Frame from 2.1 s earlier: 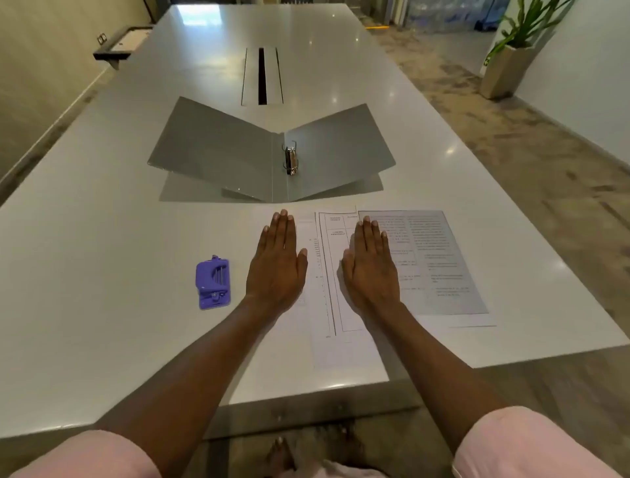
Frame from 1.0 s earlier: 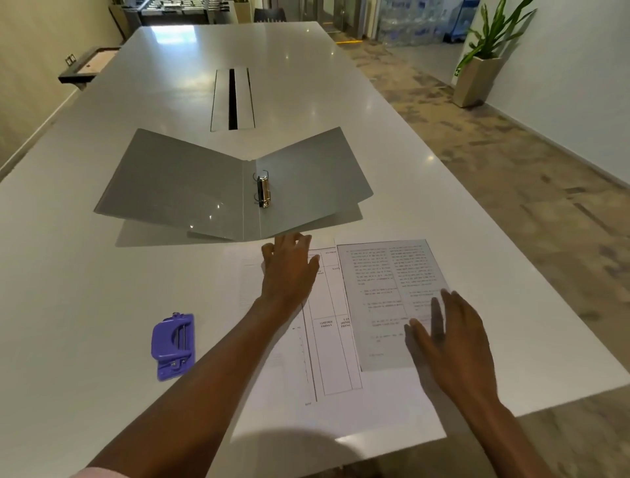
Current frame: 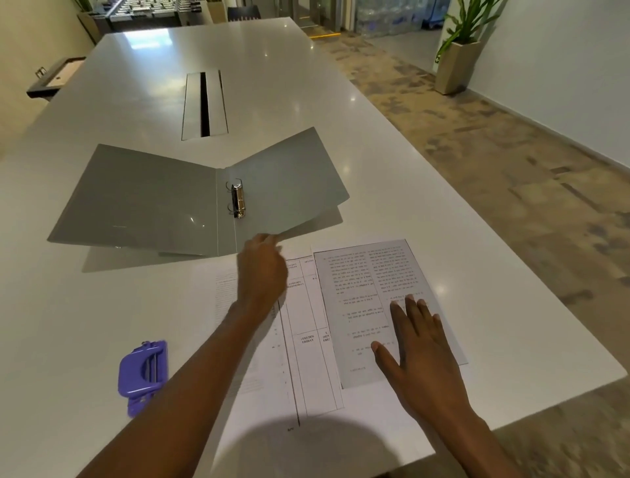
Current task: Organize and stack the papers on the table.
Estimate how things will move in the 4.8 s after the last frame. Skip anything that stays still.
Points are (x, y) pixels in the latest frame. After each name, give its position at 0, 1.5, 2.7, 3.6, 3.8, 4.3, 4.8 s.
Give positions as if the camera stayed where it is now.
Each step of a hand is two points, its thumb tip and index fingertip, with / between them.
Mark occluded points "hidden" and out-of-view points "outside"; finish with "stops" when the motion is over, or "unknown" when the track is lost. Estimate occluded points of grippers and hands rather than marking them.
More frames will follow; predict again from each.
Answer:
stack of printed papers: (379, 315) (342, 335) (357, 341) (352, 345) (351, 345) (335, 353) (325, 357)
left hand: (275, 249)/(279, 241) (275, 282)/(282, 280) (259, 303)/(234, 272) (254, 287)/(256, 286) (259, 307)/(267, 301) (270, 308)/(270, 306) (278, 307)/(272, 293)
right hand: (379, 341)/(399, 299) (337, 364)/(357, 316) (398, 313)/(388, 308) (394, 319)/(385, 314) (392, 319)/(384, 315) (378, 332)/(368, 329) (367, 338)/(361, 338)

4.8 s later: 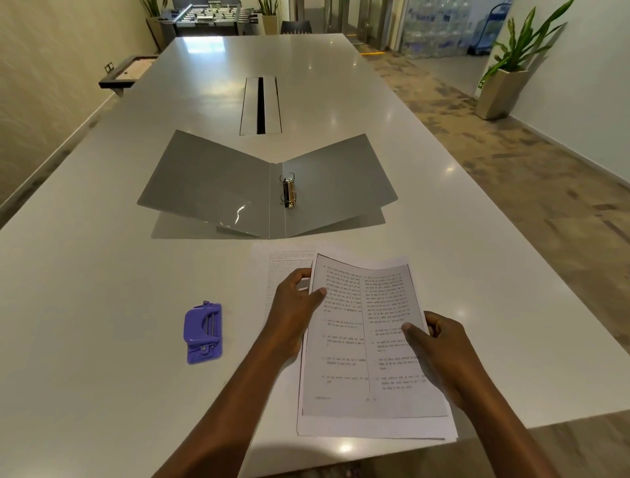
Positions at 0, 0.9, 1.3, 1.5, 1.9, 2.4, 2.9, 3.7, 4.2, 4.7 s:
stack of printed papers: (366, 337) (207, 314) (212, 318) (215, 317) (213, 317) (214, 317) (212, 317) (265, 292) (319, 313) (319, 304)
sheet with dense text: (285, 264) (285, 264) (285, 264) (285, 264) (285, 264) (310, 303) (311, 295) (337, 237) (322, 307) hidden
left hand: (326, 287)/(321, 274) (158, 277)/(156, 259) (164, 281)/(165, 263) (171, 282)/(170, 263) (168, 281)/(163, 265) (168, 282)/(159, 265) (166, 284)/(158, 269) (230, 256)/(226, 244) (279, 267)/(278, 260) (277, 262)/(276, 252)
right hand: (406, 326)/(401, 325) (342, 315)/(366, 293) (334, 269)/(354, 238) (327, 271)/(343, 232) (330, 276)/(340, 239) (332, 275)/(344, 231) (336, 262)/(361, 232) (380, 174)/(370, 157) (353, 259)/(354, 251) (343, 254)/(360, 238)

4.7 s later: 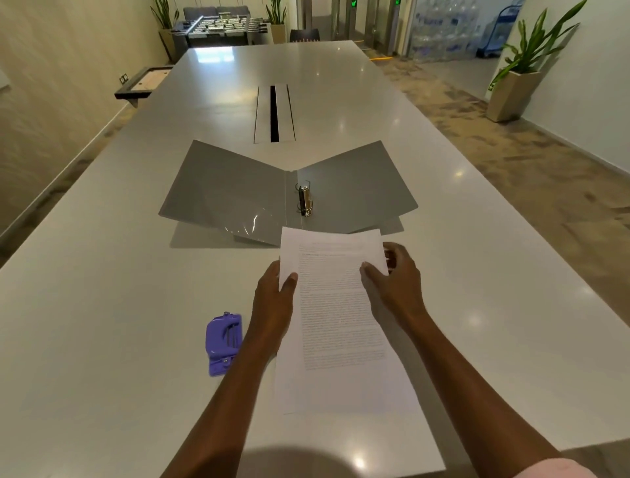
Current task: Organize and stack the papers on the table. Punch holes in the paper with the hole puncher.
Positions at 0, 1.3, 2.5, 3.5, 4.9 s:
stack of printed papers: (340, 315) (341, 236) (348, 260) (350, 258) (320, 338)
left hand: (297, 272)/(296, 262) (315, 261)/(308, 247) (298, 266)/(295, 251) (293, 271)/(290, 256) (212, 295)/(222, 291)
right hand: (364, 264)/(380, 248) (364, 277)/(365, 265) (406, 275)/(405, 267) (416, 274)/(418, 258) (347, 318)/(343, 316)

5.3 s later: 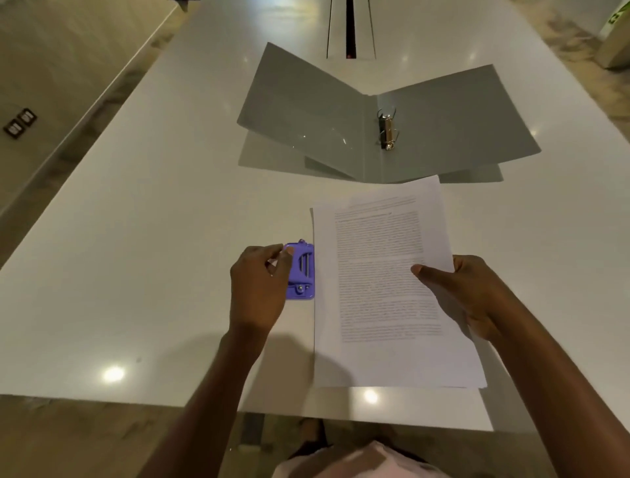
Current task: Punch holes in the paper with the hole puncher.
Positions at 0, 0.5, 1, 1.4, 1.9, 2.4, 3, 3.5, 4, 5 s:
stack of printed papers: (389, 284) (384, 285) (365, 278) stops
left hand: (282, 247)/(285, 247) (283, 245)/(287, 248) (283, 245)/(282, 245) (286, 247)/(281, 246) (288, 249)/(280, 247) (283, 223)/(278, 243) (293, 237)/(274, 245) (294, 260)/(277, 263) (291, 258)/(266, 268) (293, 254)/(262, 270)
right hand: (417, 270)/(412, 265) (413, 274)/(408, 269) (394, 264)/(390, 260) stops

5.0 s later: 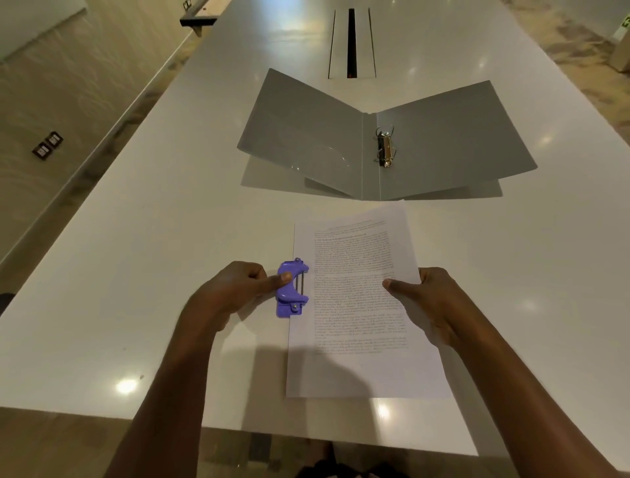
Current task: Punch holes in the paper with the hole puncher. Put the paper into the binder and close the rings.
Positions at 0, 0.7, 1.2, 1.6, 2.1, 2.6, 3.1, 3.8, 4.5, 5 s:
stack of printed papers: (359, 299) (377, 299) (414, 299) (442, 284) (451, 255) (472, 237) (498, 202) (557, 204) (509, 220) (494, 216)
gray ring binder: (370, 151) (370, 151) (370, 151) (370, 151) (370, 151) (370, 151) (375, 148) (376, 166) (389, 222) (392, 224)
left hand: (290, 273)/(260, 289) (292, 271)/(264, 289) (277, 237)/(275, 251) (372, 256)/(368, 266) (384, 249)/(383, 255) (388, 195)/(394, 203) (404, 166)/(366, 142) (415, 181)/(368, 159) (406, 248)/(381, 211) (398, 179)/(394, 169)
right hand: (386, 282)/(384, 278) (401, 284)/(398, 280) (445, 284)/(439, 282) (477, 274)/(466, 263) (498, 250)/(479, 246) (514, 242)/(503, 235) (542, 209)/(529, 203) (605, 208)/(590, 202) (549, 211)/(541, 211) (532, 206)/(524, 207)

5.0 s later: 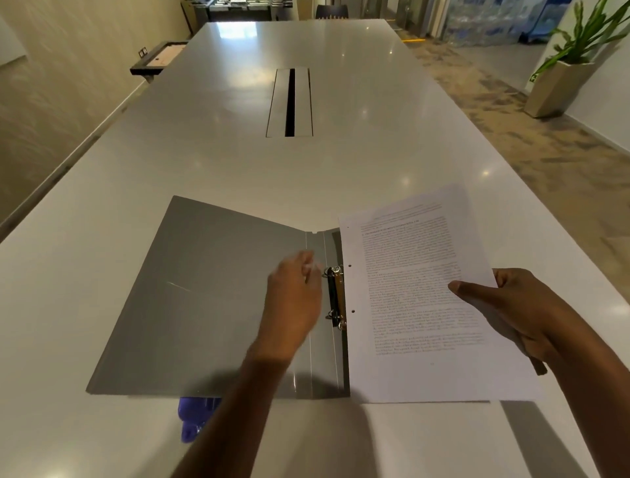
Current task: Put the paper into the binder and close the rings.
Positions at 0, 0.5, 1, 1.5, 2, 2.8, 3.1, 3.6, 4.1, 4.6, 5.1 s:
stack of printed papers: (421, 296) (411, 292) (408, 291) (410, 288) (411, 288) (413, 288) (416, 288) (410, 298) (407, 305) (401, 310) (401, 310)
left hand: (317, 264)/(316, 249) (338, 256)/(322, 244) (338, 263)/(323, 244) (337, 264)/(327, 249) (345, 300)/(339, 313) (344, 308)/(342, 317) (344, 301)/(338, 303) (343, 291)/(342, 279) (345, 293)/(341, 277) (331, 280)/(330, 281) (327, 270)/(331, 266)
right hand: (455, 287)/(450, 285) (441, 281)/(437, 280) (436, 279)/(435, 280) (441, 277)/(441, 277) (444, 279)/(443, 281) (444, 275)/(447, 282) (446, 275)/(449, 277) (437, 289)/(436, 285) (452, 298)/(457, 296) (453, 296)/(467, 285) (352, 270)/(348, 262)

